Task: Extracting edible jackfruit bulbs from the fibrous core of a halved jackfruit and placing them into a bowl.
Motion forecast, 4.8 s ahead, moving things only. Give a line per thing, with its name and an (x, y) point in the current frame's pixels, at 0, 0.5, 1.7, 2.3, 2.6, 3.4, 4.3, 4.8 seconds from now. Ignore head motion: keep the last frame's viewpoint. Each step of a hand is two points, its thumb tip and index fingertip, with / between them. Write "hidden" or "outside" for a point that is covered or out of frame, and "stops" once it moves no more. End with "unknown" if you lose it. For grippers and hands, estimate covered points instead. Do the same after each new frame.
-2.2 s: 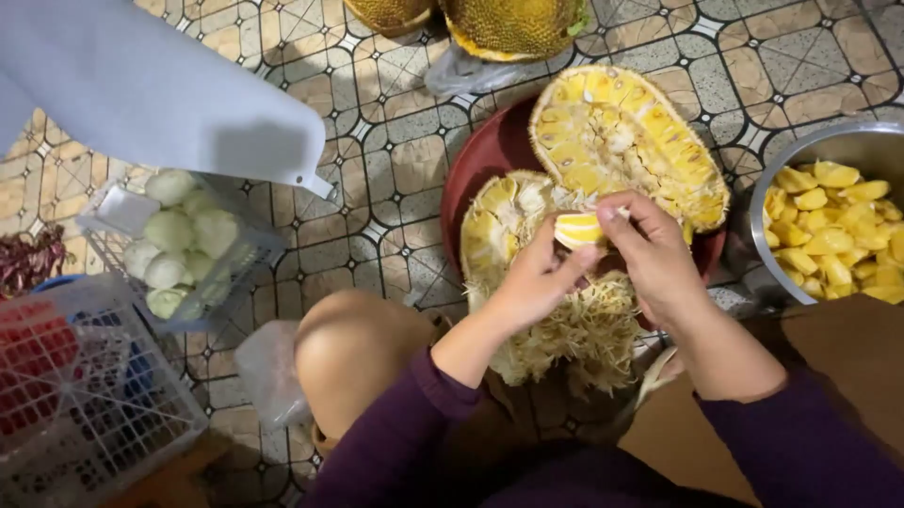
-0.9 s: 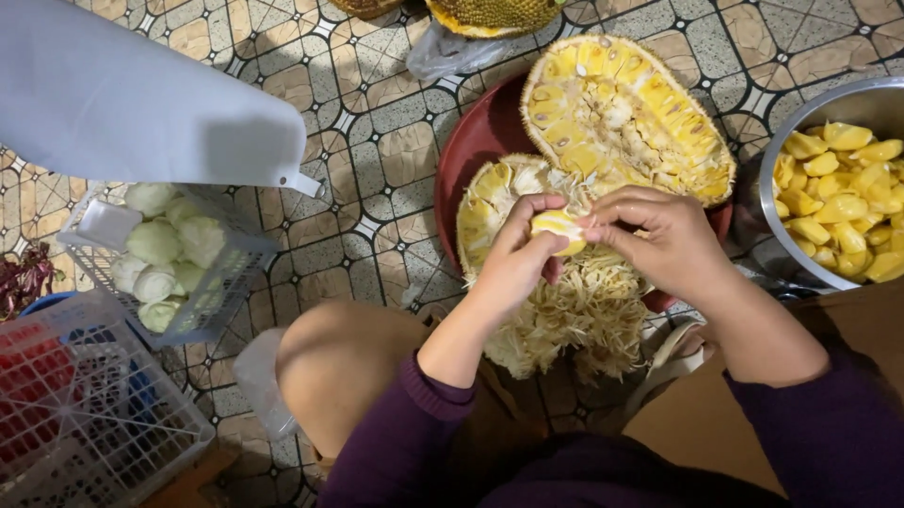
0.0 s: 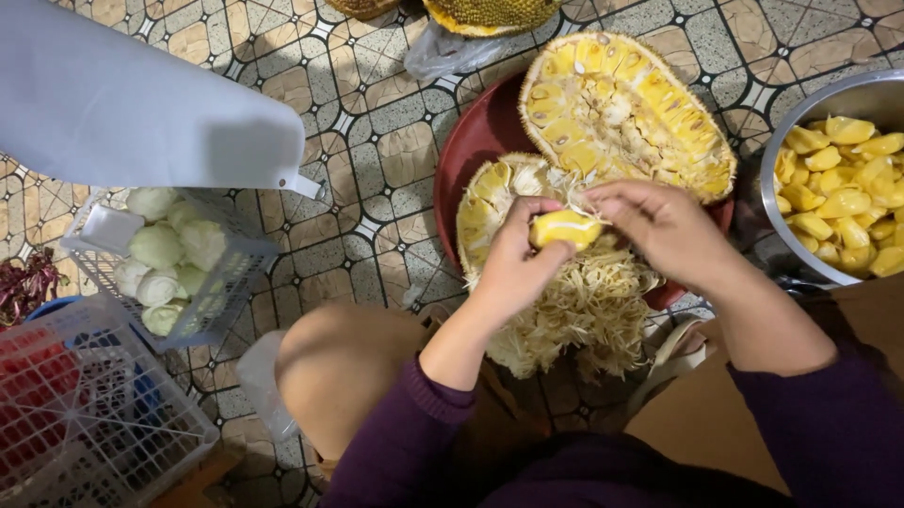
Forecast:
torn fibrous jackfruit half: (557, 275) (557, 275) (557, 275) (557, 275) (557, 275) (557, 275) (557, 275) (515, 232)
plump yellow jackfruit bulb: (566, 229) (572, 239) (540, 248) (562, 265) (521, 244) (479, 225) (718, 211) hidden
pale jackfruit fiber strands: (576, 223) (604, 215) (603, 187) (598, 196) (572, 232) hidden hidden hidden
left hand: (569, 250)/(558, 218) (579, 251)/(572, 216) (534, 217)/(553, 202) (561, 225)/(563, 222) (509, 205)/(514, 199) (449, 199)/(464, 195) (587, 164)/(561, 151) (493, 197)/(463, 159)
right hand: (609, 201)/(588, 202) (635, 195)/(623, 203) (632, 184)/(629, 193) (623, 185)/(616, 187) (575, 239)/(568, 231) (563, 250)/(547, 255) (707, 229)/(709, 226) (565, 230)/(590, 206)

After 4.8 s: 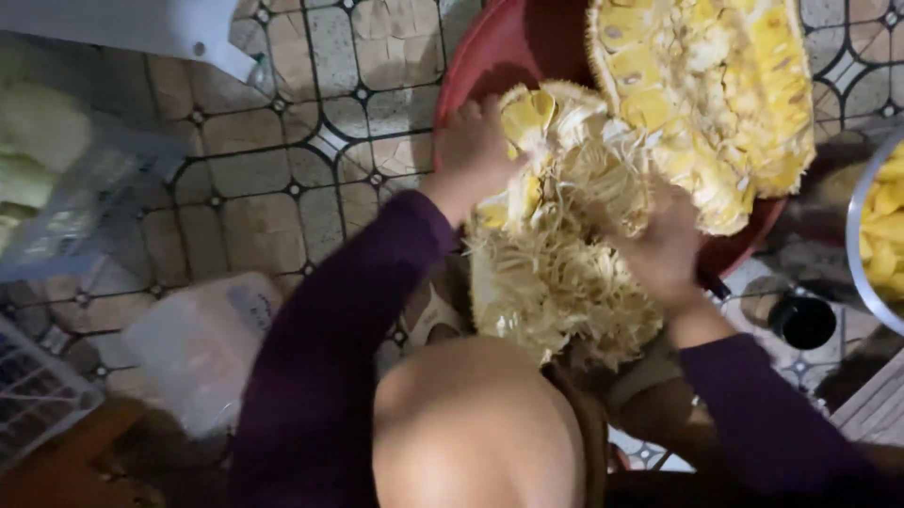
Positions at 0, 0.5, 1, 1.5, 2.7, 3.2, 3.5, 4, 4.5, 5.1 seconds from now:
torn fibrous jackfruit half: (565, 226) (561, 218) (547, 219) (554, 223) (550, 222) (549, 222) (561, 218) (571, 224) (560, 235) (560, 235)
slim yellow jackfruit bulb: hidden hidden hidden hidden hidden hidden hidden (478, 147) (474, 124) (588, 136)
left hand: (530, 160)/(493, 91) (514, 201)/(515, 160) (516, 203)/(507, 160) (517, 203)/(501, 154) (519, 152)/(475, 127) (511, 149)/(481, 133) (513, 161)/(483, 127) (478, 172)/(474, 136) (474, 143)/(465, 111) (574, 166)/(586, 122)
right hand: (602, 217)/(638, 191) (618, 207)/(619, 192) (574, 190)/(576, 181) (587, 192)/(587, 186) (524, 152)/(518, 109) (512, 145)/(517, 94) (514, 146)/(508, 87) (514, 140)/(509, 92) (497, 120)/(499, 99) (583, 160)/(578, 113)

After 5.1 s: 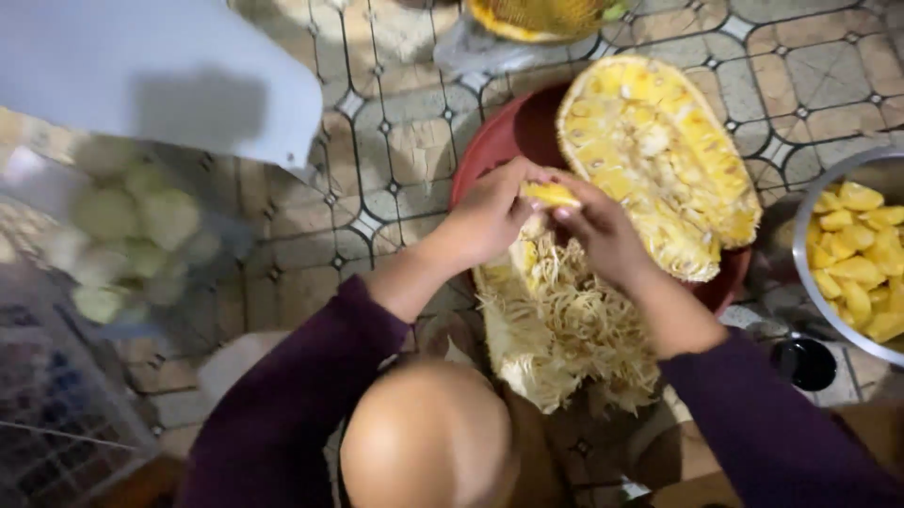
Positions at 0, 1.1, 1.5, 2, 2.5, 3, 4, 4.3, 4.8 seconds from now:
slim yellow jackfruit bulb: (551, 195) (652, 294) (639, 305) (645, 284) (657, 279) (667, 288) (646, 265) (644, 267) (579, 231)
left hand: (543, 213)/(547, 185) (667, 325)/(666, 280) (649, 335)/(648, 296) (645, 305)/(647, 268) (668, 307)/(666, 266) (661, 314)/(674, 281) (654, 273)/(658, 238) (652, 264)/(660, 235) (590, 237)/(601, 224)
right hand: (551, 211)/(545, 182) (697, 271)/(684, 262) (674, 277)/(667, 276) (683, 279)/(673, 273) (704, 279)/(692, 266) (689, 279)/(683, 273) (686, 258)/(678, 259) (683, 246)/(671, 234) (654, 285)/(653, 308)

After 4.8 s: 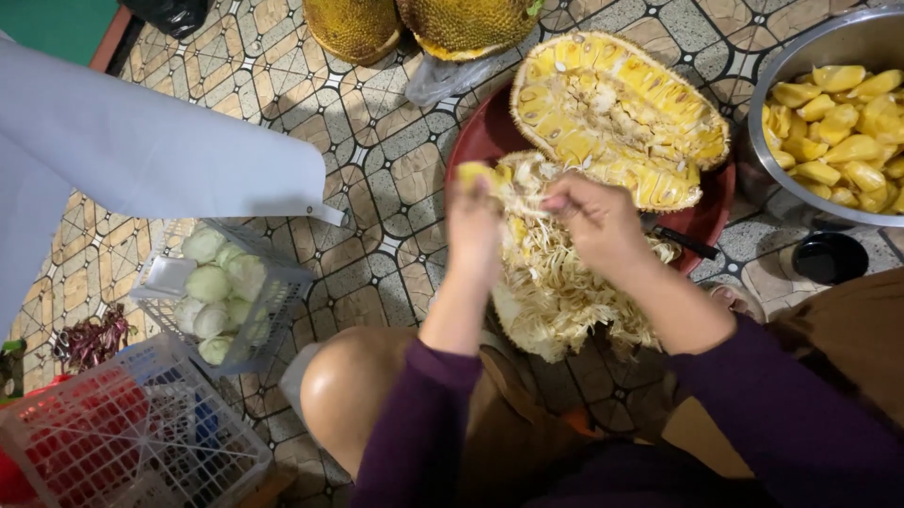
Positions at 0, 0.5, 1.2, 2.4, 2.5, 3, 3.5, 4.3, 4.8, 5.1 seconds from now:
torn fibrous jackfruit half: (558, 258) (558, 258) (558, 258) (558, 258) (558, 258) (557, 237) (558, 239) (551, 242) (541, 241) (539, 241)
slim yellow jackfruit bulb: (476, 176) (498, 197) (511, 199) hidden hidden hidden hidden hidden hidden hidden
left hand: (482, 178)/(495, 167) (483, 182)/(503, 170) (497, 179)/(523, 180) (429, 186)/(437, 194) (448, 223)/(447, 230) (494, 279)/(490, 278) (491, 287)/(487, 284) (475, 225)/(467, 227) (477, 239)/(461, 219) (477, 237)/(472, 220)
right hand: (542, 199)/(545, 217) (572, 228)/(567, 228) (538, 207)/(542, 209) (771, 137)/(753, 137) (724, 156)/(724, 148) (519, 269)/(505, 260) (500, 268)/(490, 260) (516, 222)/(513, 215) (507, 235)/(502, 227) (501, 218)/(506, 222)

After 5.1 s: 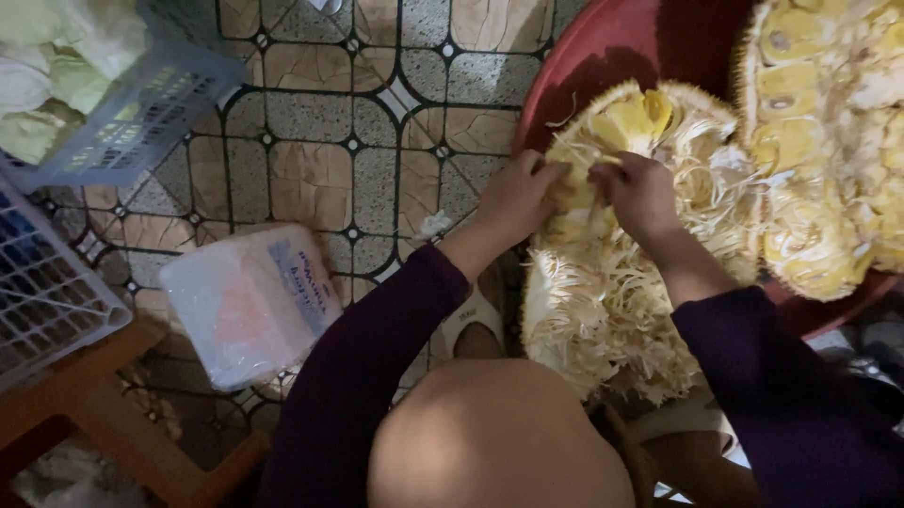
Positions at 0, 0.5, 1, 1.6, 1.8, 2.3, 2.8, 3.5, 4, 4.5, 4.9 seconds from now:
small yellow jackfruit bulb: (657, 110) (657, 110) (657, 110) (657, 110) (649, 103) (643, 103) (645, 140) (626, 243) (623, 239) hidden hidden
left hand: (559, 202)/(562, 164) (555, 204)/(565, 168) (568, 213)/(566, 172) (599, 208)/(589, 140) (597, 213)/(589, 136) (592, 213)/(584, 138) (626, 182)/(611, 157) (656, 207)/(669, 206) (615, 209)/(626, 183) (588, 190)/(605, 165) (603, 204)/(593, 156)
right hand: (591, 170)/(594, 181) (866, 207)/(878, 181) outside (683, 126)/(680, 112) (643, 123)/(649, 102) (623, 127)/(654, 131) (660, 136)/(654, 127) (680, 208)/(684, 214) (662, 277)/(702, 207) outside (692, 201)/(696, 176)

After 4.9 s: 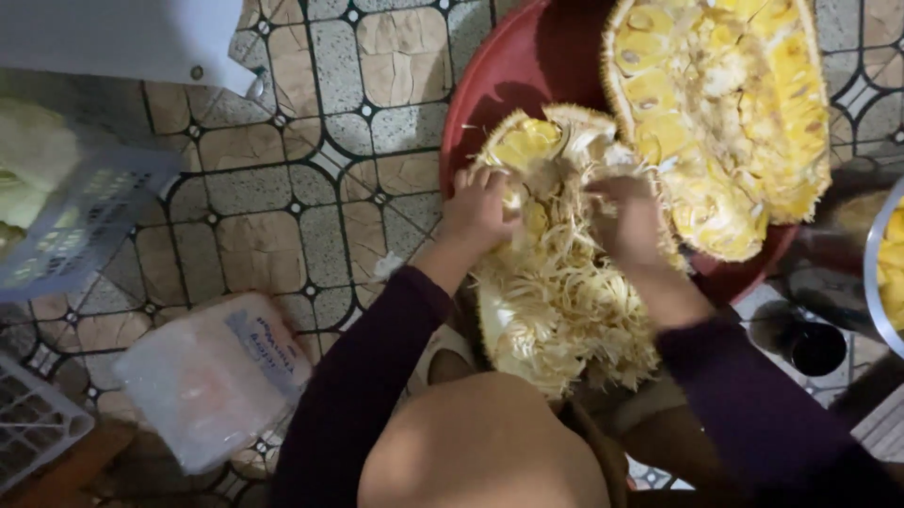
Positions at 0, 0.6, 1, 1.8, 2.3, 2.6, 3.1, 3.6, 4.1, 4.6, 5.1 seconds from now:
torn fibrous jackfruit half: (571, 251) (579, 244) (582, 254) (588, 256) (588, 265) (587, 264) (589, 261) (584, 266) (571, 261) (571, 261) (577, 267)
yellow jackfruit bulb: (534, 140) (534, 140) (531, 156) (526, 170) (513, 188) (514, 179) (517, 166) (519, 153) (505, 146) (489, 137) (526, 175)
left hand: (523, 219)/(505, 179) (560, 161)/(527, 98) (530, 193)/(520, 126) (545, 187)/(519, 164) (532, 197)/(517, 171) (526, 204)/(522, 173) (520, 208)/(521, 174) (531, 192)/(511, 132) (540, 168)/(530, 154) (520, 129)/(515, 126) (557, 151)/(542, 161)
right hand: (599, 201)/(597, 179) (553, 151)/(582, 114) (561, 154)/(552, 123) (568, 163)/(538, 133) (569, 182)/(550, 159) (564, 173)/(550, 144) (559, 165)/(537, 135) (556, 156)/(543, 131) (553, 153)/(548, 143) (541, 166)/(534, 159) (544, 185)/(547, 179)

